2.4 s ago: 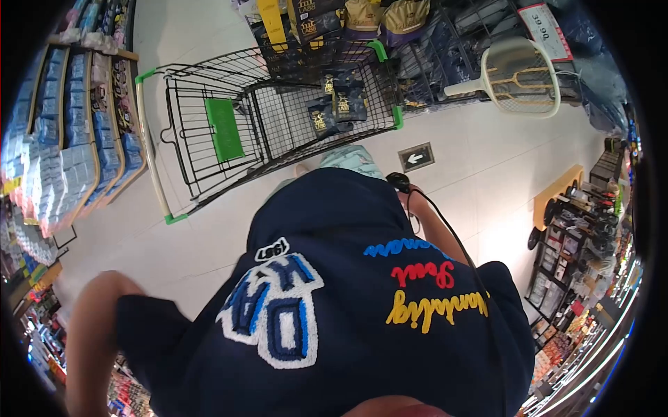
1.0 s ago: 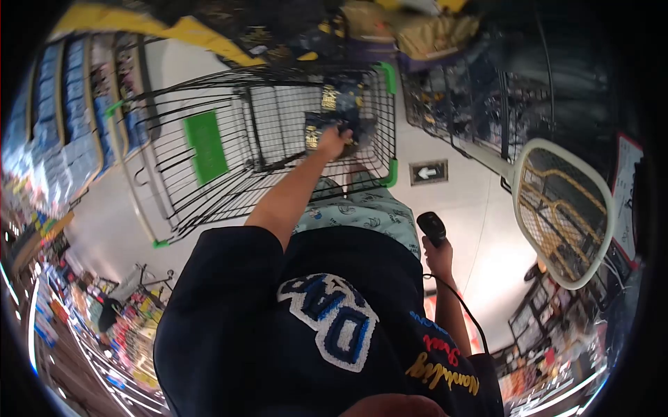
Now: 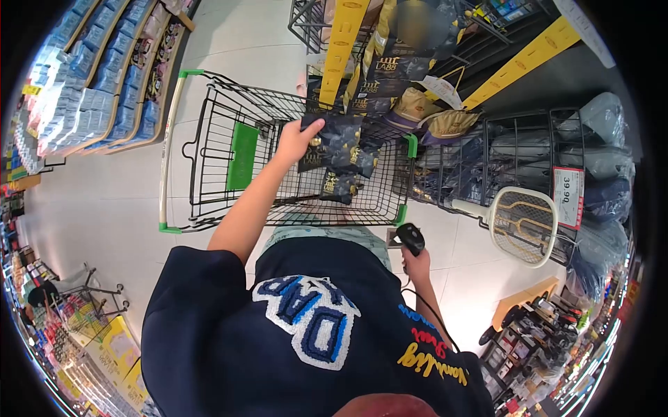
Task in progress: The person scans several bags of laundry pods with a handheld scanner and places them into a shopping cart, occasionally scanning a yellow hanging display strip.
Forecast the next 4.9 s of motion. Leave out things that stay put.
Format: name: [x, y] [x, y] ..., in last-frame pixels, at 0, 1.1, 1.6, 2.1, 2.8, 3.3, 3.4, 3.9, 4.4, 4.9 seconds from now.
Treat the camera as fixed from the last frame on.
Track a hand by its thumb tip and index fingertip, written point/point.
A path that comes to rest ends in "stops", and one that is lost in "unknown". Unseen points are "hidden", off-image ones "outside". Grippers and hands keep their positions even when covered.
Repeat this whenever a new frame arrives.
black handheld barcode scanner: [410, 239] [375, 286] [375, 286] [374, 286] [396, 260] [418, 275] [416, 270] [375, 217] [380, 206] [395, 208]
dark navy and gold laundry pod bag: [332, 141] [330, 75] [338, 80] [335, 96] [326, 87] stops
dark navy and gold laundry pod bag: [340, 186] [340, 186] [340, 186] [340, 186] [340, 186] [348, 188] [355, 186] [363, 182] [333, 154] [333, 56]
left hand: [322, 123]/[319, 127] [327, 55]/[320, 52] [330, 60]/[324, 56] [322, 84]/[316, 76] [325, 184]/[316, 177] [347, 187]/[336, 182] [352, 191]/[344, 187] [357, 176]/[351, 173] [326, 135]/[320, 136] [322, 32]/[312, 31]
right hand: [403, 248]/[405, 252] [368, 295]/[372, 298] [368, 296]/[372, 298] [367, 295]/[371, 298] [391, 270]/[393, 275] [411, 283]/[412, 288] [409, 279]/[411, 283] [374, 232]/[379, 225] [378, 219]/[379, 212] [389, 219]/[391, 217]

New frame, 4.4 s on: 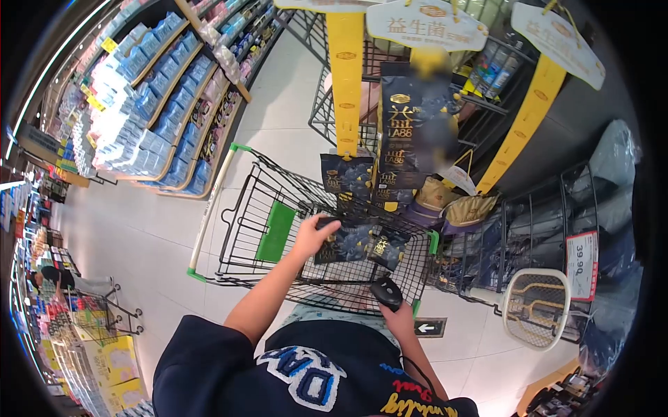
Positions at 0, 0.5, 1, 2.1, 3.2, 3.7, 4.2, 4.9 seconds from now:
black handheld barcode scanner: [386, 293] [401, 296] [401, 301] [413, 305] [409, 404] [426, 380] [416, 290] [417, 292]
dark navy and gold laundry pod bag: [342, 242] [342, 155] [350, 152] [346, 167] stops
dark navy and gold laundry pod bag: [387, 249] [387, 249] [387, 249] [387, 249] [396, 249] [396, 254] [394, 264] [343, 248]
left hand: [338, 224]/[334, 225] [331, 131]/[326, 129] [344, 120]/[333, 121] [327, 173]/[320, 167] [390, 256]/[377, 254] [394, 262]/[388, 256] [383, 275]/[376, 259] [328, 251]/[325, 239]
right hand: [381, 305]/[385, 299] [394, 306]/[396, 305] [394, 311]/[396, 309] [408, 317]/[412, 312] [400, 408]/[400, 412] [418, 385]/[417, 391] [411, 302]/[414, 299] [408, 303]/[408, 304]

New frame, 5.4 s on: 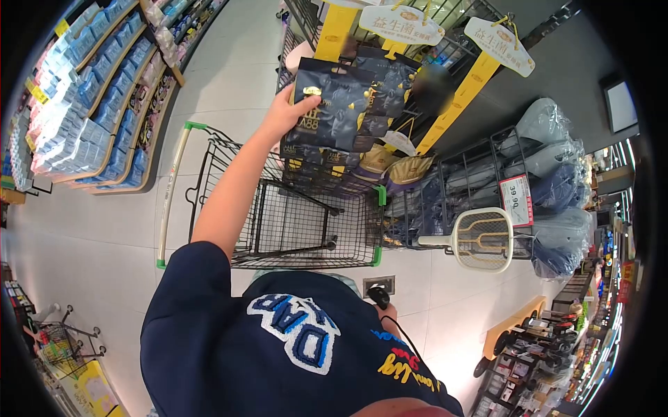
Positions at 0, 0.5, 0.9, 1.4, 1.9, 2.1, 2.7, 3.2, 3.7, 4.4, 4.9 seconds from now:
black handheld barcode scanner: [379, 296] [372, 321] [363, 315] [359, 316] [357, 313] [358, 305] [368, 262] [366, 255] [370, 250] [378, 241] [378, 240]
dark navy and gold laundry pod bag: [330, 104] [317, 96] [314, 93] [320, 91] [318, 102] [312, 111] stops
left hand: [319, 100]/[315, 90] [311, 72]/[309, 71] [314, 63]/[310, 62] [322, 59]/[316, 57] [306, 86]/[296, 72] [282, 150]/[273, 133] [254, 274]/[246, 267] [253, 272]/[249, 269] [257, 272]/[253, 272] [266, 277]/[261, 278] [265, 278]/[262, 278]
right hand: [375, 304]/[380, 305] [367, 320]/[372, 321] [364, 319]/[368, 322] [359, 321]/[362, 324] [356, 318]/[359, 322] [354, 313]/[357, 317] [361, 269]/[367, 272] [361, 262]/[367, 264] [367, 257]/[371, 262] [374, 246]/[374, 251] [374, 246]/[374, 249]

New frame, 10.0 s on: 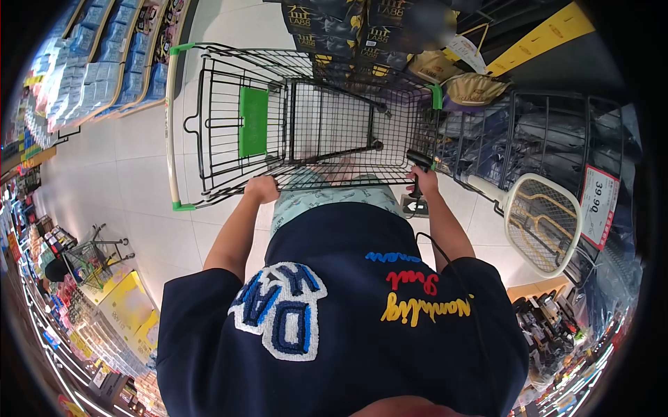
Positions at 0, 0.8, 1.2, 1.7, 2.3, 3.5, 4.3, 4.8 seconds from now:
black handheld barcode scanner: [420, 160] [417, 158] [417, 158] [418, 159] [417, 158] [418, 158] [419, 160] [417, 173]
right hand: [413, 167]/[413, 171] [412, 166]/[411, 170] [411, 166]/[410, 170] [412, 167]/[412, 171] [412, 165]/[411, 169] [412, 166]/[411, 170] [410, 167]/[409, 171] [407, 180]/[408, 181]

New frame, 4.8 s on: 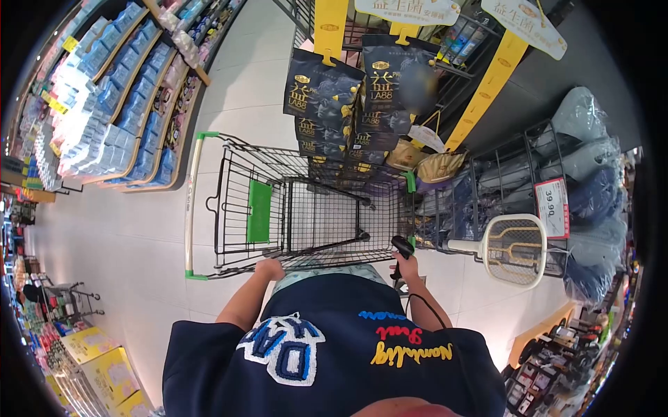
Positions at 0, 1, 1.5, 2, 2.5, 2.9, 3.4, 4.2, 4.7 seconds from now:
black handheld barcode scanner: [403, 247] [395, 272] [390, 270] [392, 250] [354, 230] [364, 238] [362, 239] [352, 232] [355, 237]
dark navy and gold laundry pod bag: [322, 129] [322, 129] [322, 129] [322, 129] [322, 129] [322, 129] [322, 117] [317, 216] [317, 216]
dark navy and gold laundry pod bag: [322, 90] [322, 90] [322, 88] [295, 80] [297, 208] [262, 203] stops
left hand: [279, 273]/[275, 270] [289, 250]/[286, 247] [300, 63]/[288, 51] [279, 47]/[281, 49] [307, 180]/[305, 178] [303, 133]/[293, 120] [302, 94]/[299, 92] [308, 142]/[298, 131] [307, 120]/[303, 121]
right hand: [395, 254]/[396, 256] [387, 279]/[387, 282] [383, 278]/[384, 283] [384, 260]/[384, 262] [347, 246]/[349, 242] [357, 252]/[358, 251] [355, 254]/[357, 252] [343, 248]/[345, 245] [346, 255]/[350, 247]

